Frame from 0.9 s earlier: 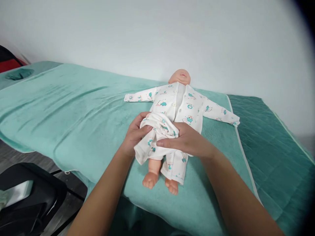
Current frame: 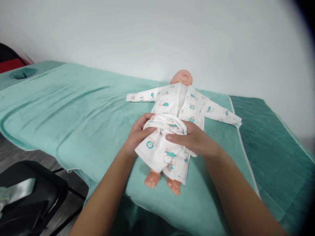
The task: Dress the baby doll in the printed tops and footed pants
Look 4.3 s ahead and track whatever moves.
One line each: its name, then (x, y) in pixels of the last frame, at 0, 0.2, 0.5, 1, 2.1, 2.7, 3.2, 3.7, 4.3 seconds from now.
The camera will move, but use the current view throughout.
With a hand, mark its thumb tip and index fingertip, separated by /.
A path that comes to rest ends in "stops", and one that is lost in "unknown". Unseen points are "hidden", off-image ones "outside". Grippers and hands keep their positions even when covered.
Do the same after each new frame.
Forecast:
white printed baby pants: (165, 144) (166, 144) (171, 148) (168, 163) (166, 179) (170, 176) (166, 173) (161, 169) (162, 151)
baby doll: (179, 111) (179, 111) (179, 111) (179, 111) (179, 111) (176, 128) (175, 120) stops
left hand: (157, 128)/(156, 120) (158, 128)/(157, 120) (172, 144)/(167, 128) (160, 162)/(160, 151) (151, 183)/(157, 176) (153, 179)/(168, 174) (151, 156)/(159, 174) (135, 137)/(139, 152) (145, 109)/(147, 120)
right hand: (167, 137)/(163, 132) (167, 135)/(163, 129) (170, 137)/(163, 128) (170, 149)/(165, 146) (162, 160)/(166, 155) (168, 156)/(172, 156) (165, 163)/(174, 158) (163, 161)/(169, 160) (165, 141)/(174, 147)

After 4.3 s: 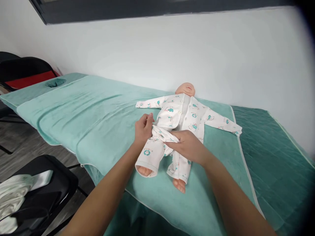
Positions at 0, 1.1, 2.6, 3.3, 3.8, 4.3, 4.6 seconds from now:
white printed baby top: (184, 114) (184, 114) (182, 111) (178, 117) (180, 106) stops
left hand: (152, 114)/(153, 123) (148, 149)/(150, 149) (162, 106)/(161, 110) (132, 115)/(133, 115) (152, 128)/(154, 129) (152, 127)/(154, 130) (152, 136)/(154, 135)
right hand: (167, 141)/(175, 147) (169, 144)/(175, 146) (191, 121)/(190, 126) (228, 147)/(233, 143) (198, 149)/(195, 143) (193, 144)/(193, 145) (184, 147)/(187, 147)

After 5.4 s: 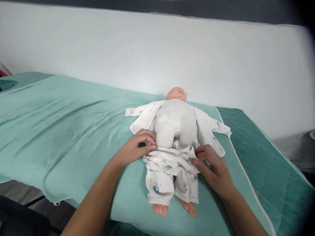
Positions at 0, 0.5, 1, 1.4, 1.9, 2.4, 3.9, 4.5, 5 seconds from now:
white printed baby pants: (173, 170) (173, 155) (173, 154) (173, 155) (173, 158) (173, 155) (179, 159) (177, 160) (178, 158)
left hand: (157, 148)/(155, 148) (158, 120)/(153, 123) (161, 116)/(157, 119) (160, 119)/(158, 121) (160, 122)/(158, 121) (158, 128)/(158, 125) (165, 124)/(168, 118) (158, 122)/(158, 122) (159, 119)/(163, 116)
right hand: (194, 160)/(199, 164) (194, 122)/(199, 130) (195, 124)/(195, 128) (196, 136)/(196, 132) (192, 131)/(192, 129) (196, 128)/(195, 130) (196, 127)/(194, 125) (196, 126)/(198, 126) (193, 125)/(196, 123)

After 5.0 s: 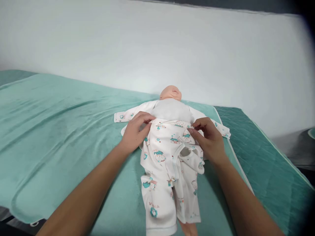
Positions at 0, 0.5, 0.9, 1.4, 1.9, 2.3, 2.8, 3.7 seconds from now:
white printed baby pants: (172, 170) (171, 169) (172, 170) (172, 167) (171, 161) stops
left hand: (151, 124)/(156, 120) (154, 117)/(156, 117) (161, 124)/(158, 120) (160, 112)/(155, 113) (160, 108)/(155, 111) (160, 107)/(157, 110) (158, 109)/(154, 113) (151, 130)/(154, 123)
right hand: (190, 130)/(193, 127) (185, 130)/(190, 128) (184, 125)/(188, 125) (182, 121)/(182, 121) (179, 109)/(182, 111) (186, 113)/(187, 115) (187, 116)/(188, 122) (187, 137)/(187, 132)

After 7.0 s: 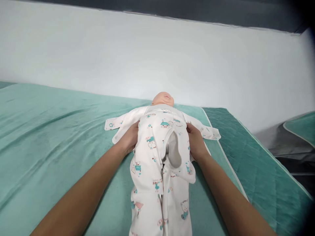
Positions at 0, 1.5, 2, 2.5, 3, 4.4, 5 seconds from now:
white printed baby pants: (162, 169) (161, 169) (160, 168) (161, 164) (165, 158) (164, 172) (160, 179)
left hand: (152, 127)/(154, 122) (150, 114)/(151, 114) (154, 115)/(152, 115) (155, 112)/(151, 115) (154, 107)/(150, 109) (133, 219)/(137, 208) outside
right hand: (181, 128)/(177, 124) (179, 121)/(177, 120) (175, 121)/(173, 122) (173, 116)/(174, 120) (169, 107)/(173, 112) outside/(166, 235) outside

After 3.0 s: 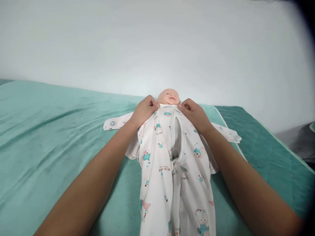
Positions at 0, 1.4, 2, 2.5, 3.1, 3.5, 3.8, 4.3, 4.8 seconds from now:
white printed baby pants: (174, 167) (177, 195) (174, 214) (174, 200) (179, 205) (179, 216) (180, 225) (184, 232) (176, 182)
left hand: (160, 106)/(155, 107) outside outside outside outside outside outside unknown
right hand: (178, 106)/(183, 111) outside outside outside outside outside outside outside outside

